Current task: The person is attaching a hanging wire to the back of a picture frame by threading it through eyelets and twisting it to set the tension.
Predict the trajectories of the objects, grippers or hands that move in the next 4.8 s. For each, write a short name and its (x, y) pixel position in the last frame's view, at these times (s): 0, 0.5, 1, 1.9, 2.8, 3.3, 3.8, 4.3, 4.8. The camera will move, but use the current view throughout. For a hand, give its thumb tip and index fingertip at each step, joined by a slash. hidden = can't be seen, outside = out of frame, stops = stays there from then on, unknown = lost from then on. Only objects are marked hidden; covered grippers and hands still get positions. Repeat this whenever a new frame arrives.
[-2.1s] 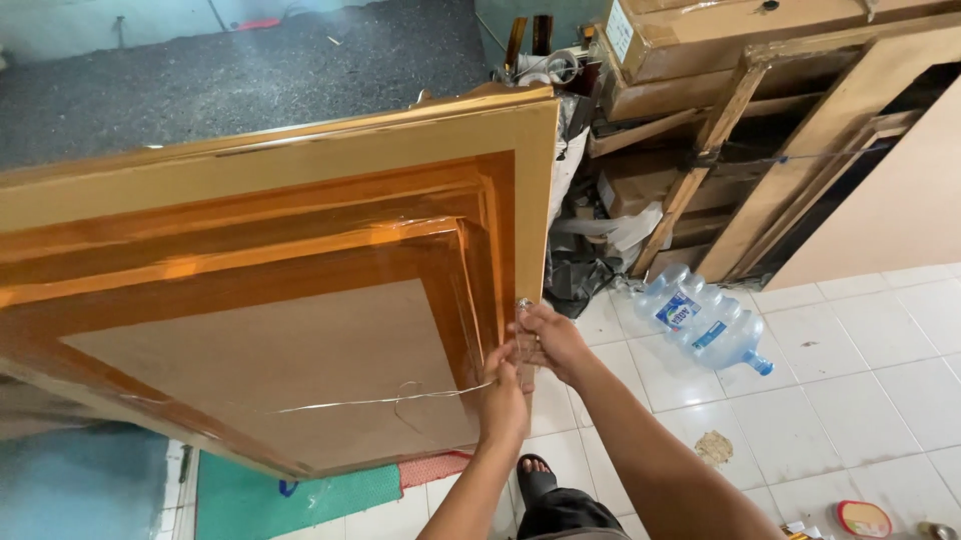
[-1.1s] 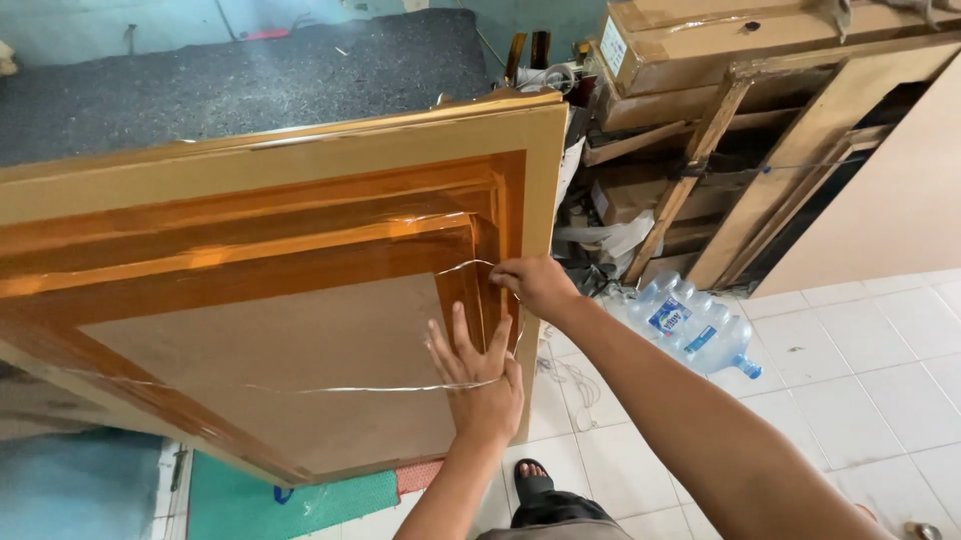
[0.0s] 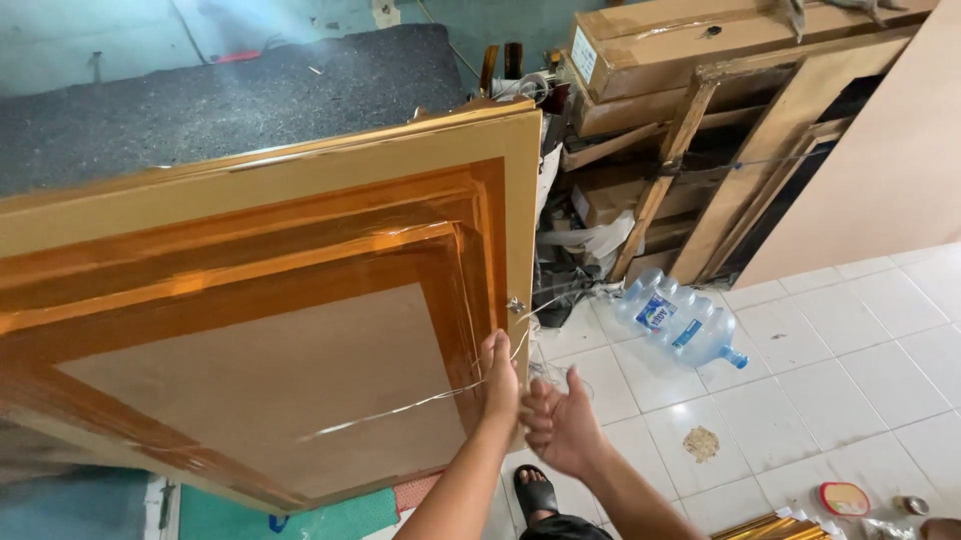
thin silver hanging wire: (473, 386) (511, 305) (498, 308) (509, 339) (490, 340) (494, 381) (507, 348) (481, 341) (389, 315)
left hand: (499, 336)/(504, 329) (525, 316)/(514, 299) (493, 310)/(497, 330) (491, 323)/(518, 358) (412, 351)/(429, 369) (415, 311)/(454, 338) (503, 354)/(472, 344) (458, 372)/(472, 373) (253, 290)/(260, 232)
right hand: (568, 364)/(539, 392) (527, 313)/(522, 309) (519, 291)/(538, 299) (512, 304)/(486, 320) (520, 315)/(506, 311) (490, 325)/(499, 310) (523, 251)/(509, 250) (665, 297)/(670, 284) (580, 346)/(559, 355)

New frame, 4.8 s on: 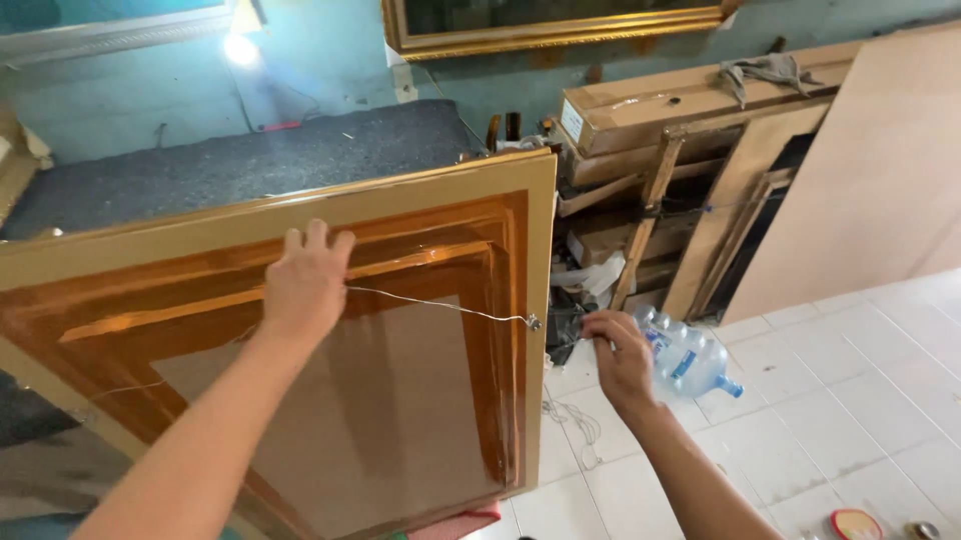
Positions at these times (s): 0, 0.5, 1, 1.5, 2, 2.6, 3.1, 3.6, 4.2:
thin silver hanging wire: (443, 305) (381, 266) (362, 259) (455, 310) (478, 316) (509, 379) (540, 340) (539, 356) (539, 357)
left hand: (337, 284)/(347, 239) (290, 243)/(300, 207) (294, 242)/(301, 202) (438, 324)/(432, 328) (448, 333)/(452, 336) (540, 354)/(542, 359) (534, 338)/(542, 345) (531, 349)/(535, 352) (536, 342)/(546, 348)
right hand: (596, 331)/(580, 336) (476, 284)/(453, 271) (421, 282)/(433, 283) (594, 251)/(546, 276) (671, 432)/(636, 385) (655, 353)/(635, 343) (640, 320)/(630, 322) (606, 362)/(603, 369) (569, 362)/(592, 380)

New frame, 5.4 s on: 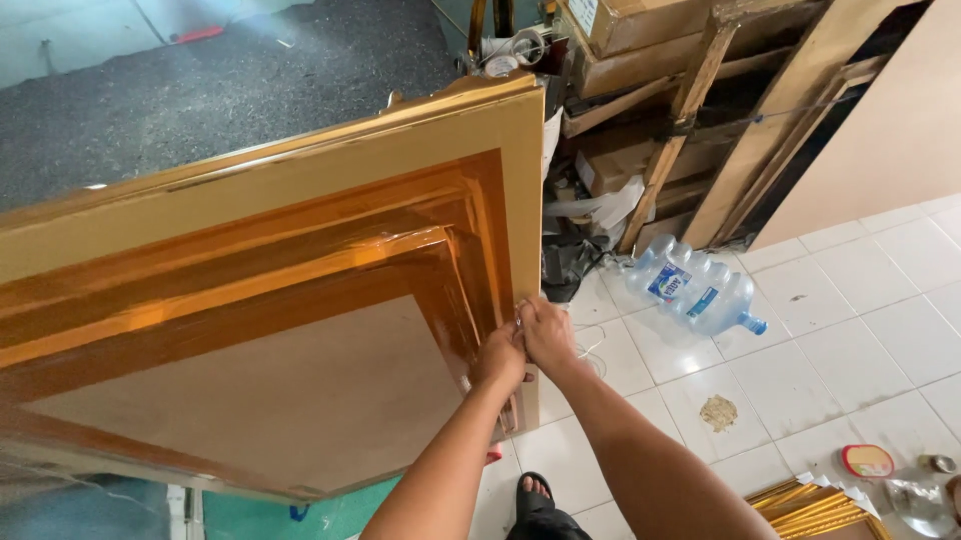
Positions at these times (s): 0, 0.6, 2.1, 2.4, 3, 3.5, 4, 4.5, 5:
thin silver hanging wire: (518, 330) (518, 328) (522, 311) (523, 320) (516, 367) (507, 382) (472, 359) (440, 335) (517, 379)
left hand: (519, 332)/(531, 329) (526, 331)/(538, 346) (518, 316)/(524, 333) (544, 332)/(540, 350) (473, 362)/(495, 377) (482, 389)/(489, 401) (439, 384)/(446, 377) (500, 344)/(472, 321) (501, 428)/(511, 436)
right hand: (522, 304)/(520, 316) (609, 327)/(593, 338) (530, 300)/(527, 306) (523, 321)/(516, 330) (506, 349)/(495, 338) (516, 329)/(523, 311) (499, 331)/(508, 332) (493, 314)/(498, 319) (615, 256)/(596, 256)

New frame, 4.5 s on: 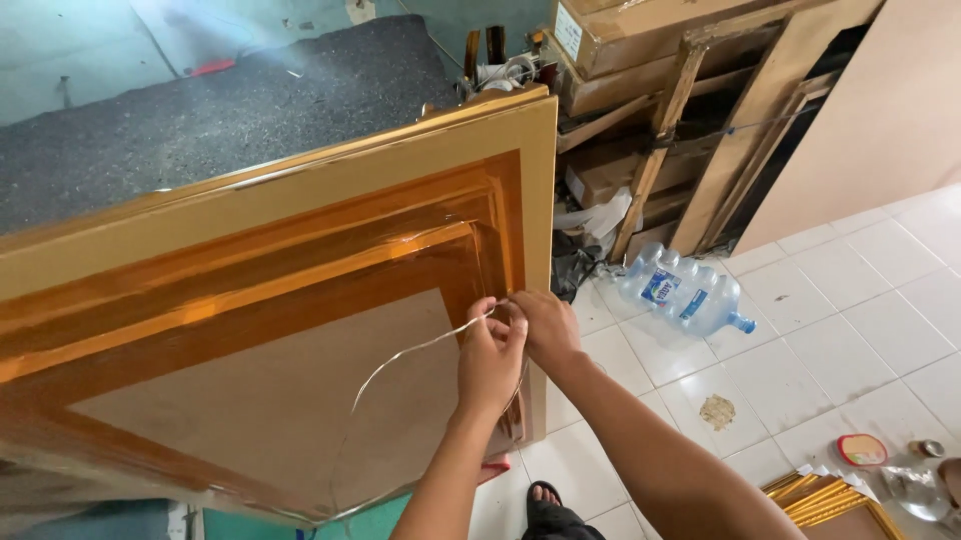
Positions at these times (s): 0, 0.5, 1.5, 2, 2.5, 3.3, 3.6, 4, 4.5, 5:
thin silver hanging wire: (463, 326) (535, 365) (537, 309) (557, 303) (547, 308) (540, 313) (539, 312) (533, 317) (527, 313) (529, 306)
left hand: (524, 325)/(494, 309) (524, 410)/(533, 418) (531, 304)/(544, 311) (547, 298)/(539, 312) (545, 314)/(538, 328) (525, 324)/(532, 350) (531, 332)/(537, 356) (539, 331)/(548, 350) (520, 281)/(529, 318) (506, 287)/(522, 306)
right hand: (509, 306)/(513, 311) (618, 248)/(600, 250) (679, 243)/(650, 253) (703, 277)/(720, 272) (592, 334)/(587, 360) (597, 361)/(600, 401) (596, 362)/(598, 401) (579, 339)/(572, 341) (563, 320)/(559, 313) (560, 320)/(556, 309)

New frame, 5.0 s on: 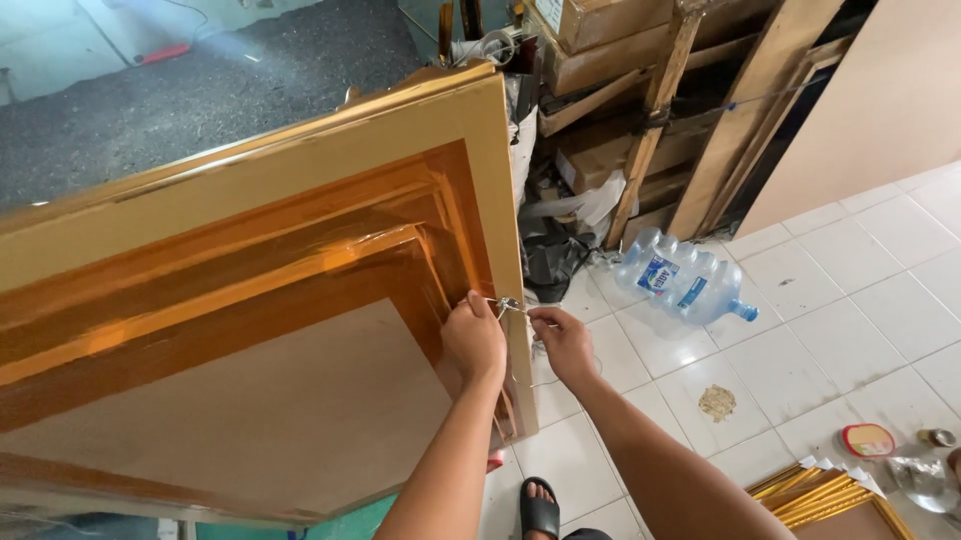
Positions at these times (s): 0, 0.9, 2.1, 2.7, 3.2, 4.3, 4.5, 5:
thin silver hanging wire: (500, 310) (488, 337) (472, 345) (472, 337) (478, 336) (478, 331) (479, 342) (483, 324)
left hand: (471, 293)/(490, 312) (442, 304)/(464, 300) (372, 342)/(402, 320) (439, 332)/(460, 342) (465, 287)/(474, 302) (427, 282)/(440, 299) (424, 298)/(437, 316) (470, 332)/(480, 354)
right hand: (536, 324)/(532, 311) (531, 329)/(523, 328) (514, 298)/(506, 303) (519, 293)/(517, 293) (517, 303)/(514, 308) (506, 304)/(498, 313) (512, 311)/(510, 308) (508, 298)/(494, 304)

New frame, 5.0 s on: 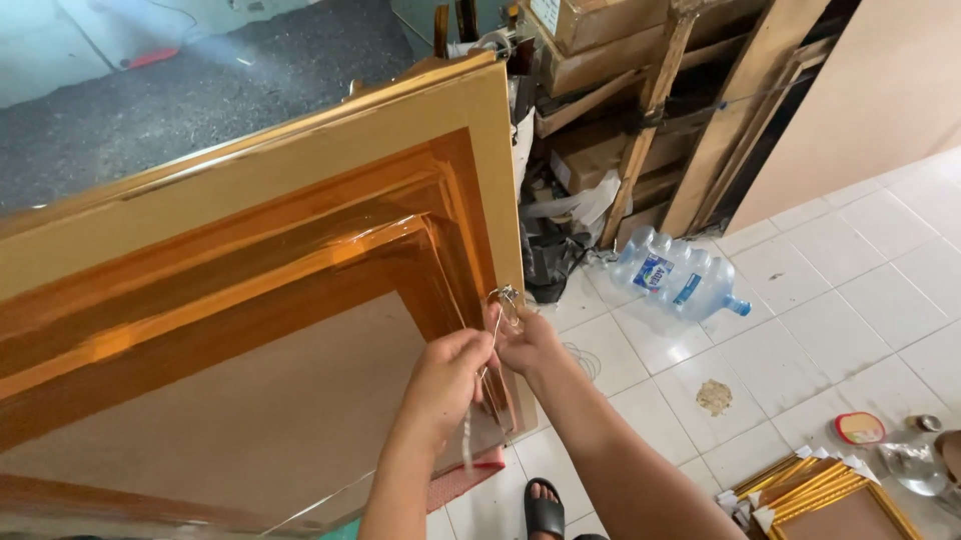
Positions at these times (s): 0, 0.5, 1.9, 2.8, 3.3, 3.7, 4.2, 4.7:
thin silver hanging wire: (495, 327) (506, 358) (496, 338) (497, 308) (488, 314) (499, 318) (530, 315) (525, 303)
left hand: (491, 337)/(501, 358) (493, 298)/(486, 326) (477, 311)/(489, 312) (488, 323)/(503, 325) (476, 339)/(493, 345) (492, 329)/(509, 338) (522, 320)/(517, 328) (511, 300)/(503, 309)
right hand: (516, 300)/(502, 306) (499, 316)/(486, 322) (518, 283)/(513, 304) (505, 288)/(499, 307) (514, 307)/(506, 308) (501, 320)/(497, 320) (518, 298)/(513, 306) (533, 294)/(524, 297)

